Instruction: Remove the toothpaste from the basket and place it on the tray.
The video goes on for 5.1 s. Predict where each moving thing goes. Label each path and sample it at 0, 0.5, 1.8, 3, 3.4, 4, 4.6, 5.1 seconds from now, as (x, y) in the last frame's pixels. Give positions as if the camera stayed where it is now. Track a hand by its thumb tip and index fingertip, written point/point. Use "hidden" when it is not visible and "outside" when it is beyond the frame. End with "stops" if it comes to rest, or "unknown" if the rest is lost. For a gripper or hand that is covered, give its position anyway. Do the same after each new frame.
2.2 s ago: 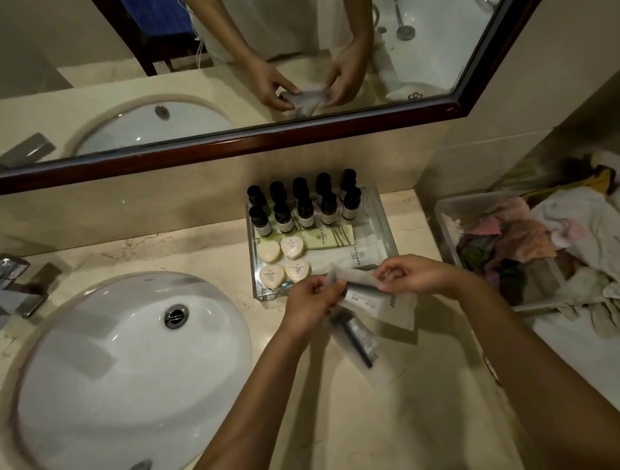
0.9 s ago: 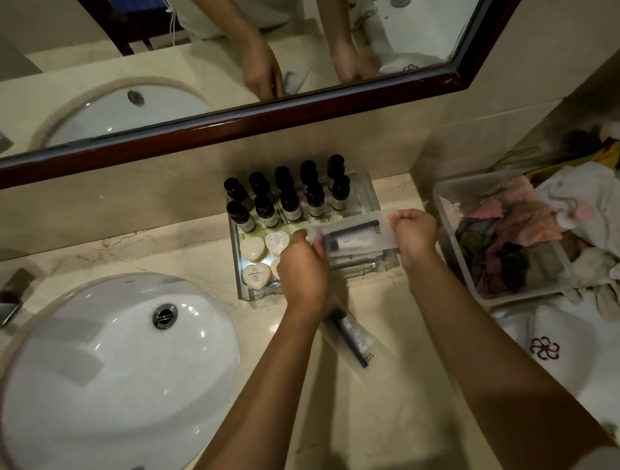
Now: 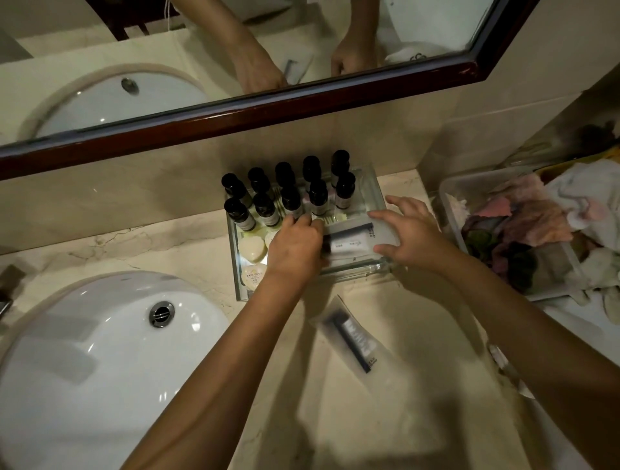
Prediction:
frosted toiletry packet with small tube: (356, 343) (356, 343) (356, 343) (356, 343) (356, 343) (356, 342) (377, 323) (370, 267)
left hand: (329, 254)/(318, 221) (323, 254)/(312, 221) (316, 260)/(304, 222) (263, 290)/(247, 264) (303, 348)/(295, 332) (338, 322)/(320, 310) (344, 322)/(350, 313) (330, 264)/(336, 271)
right hand: (372, 244)/(369, 206) (369, 241)/(366, 205) (363, 242)/(374, 198) (281, 287)/(301, 254) (368, 333)/(380, 314) (372, 367)/(379, 354) (401, 325)/(391, 300) (408, 239)/(408, 218)

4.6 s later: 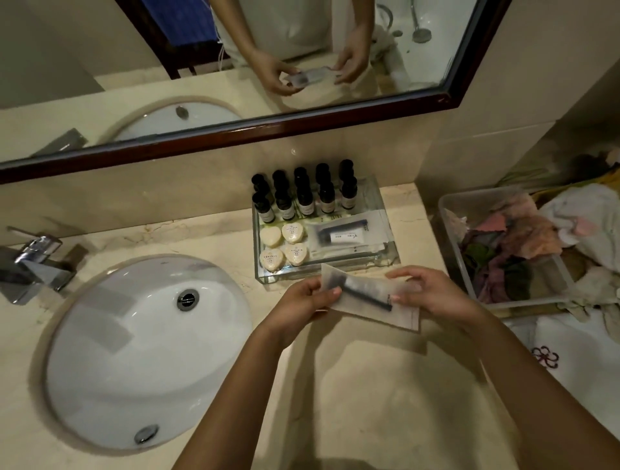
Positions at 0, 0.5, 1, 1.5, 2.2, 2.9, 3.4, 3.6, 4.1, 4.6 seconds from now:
frosted toiletry packet with small tube: (369, 298) (364, 249) (361, 217) (358, 227) (352, 228) (347, 230) (347, 229) (346, 229) (358, 228) (351, 230)
left hand: (341, 291)/(346, 286) (331, 240)/(336, 246) (336, 215)/(317, 199) (336, 243)/(327, 200) (333, 248)/(321, 207) (331, 247)/(321, 208) (328, 245)/(322, 210) (328, 245)/(322, 210) (330, 238)/(322, 203) (290, 276)/(284, 251)
right hand: (389, 299)/(382, 278) (396, 227)/(397, 212) (385, 207)/(385, 201) (380, 223)/(382, 215) (379, 228)/(386, 212) (358, 245)/(357, 201) (359, 244)/(356, 202) (360, 245)/(355, 202) (380, 245)/(388, 192) (405, 261)/(412, 216)

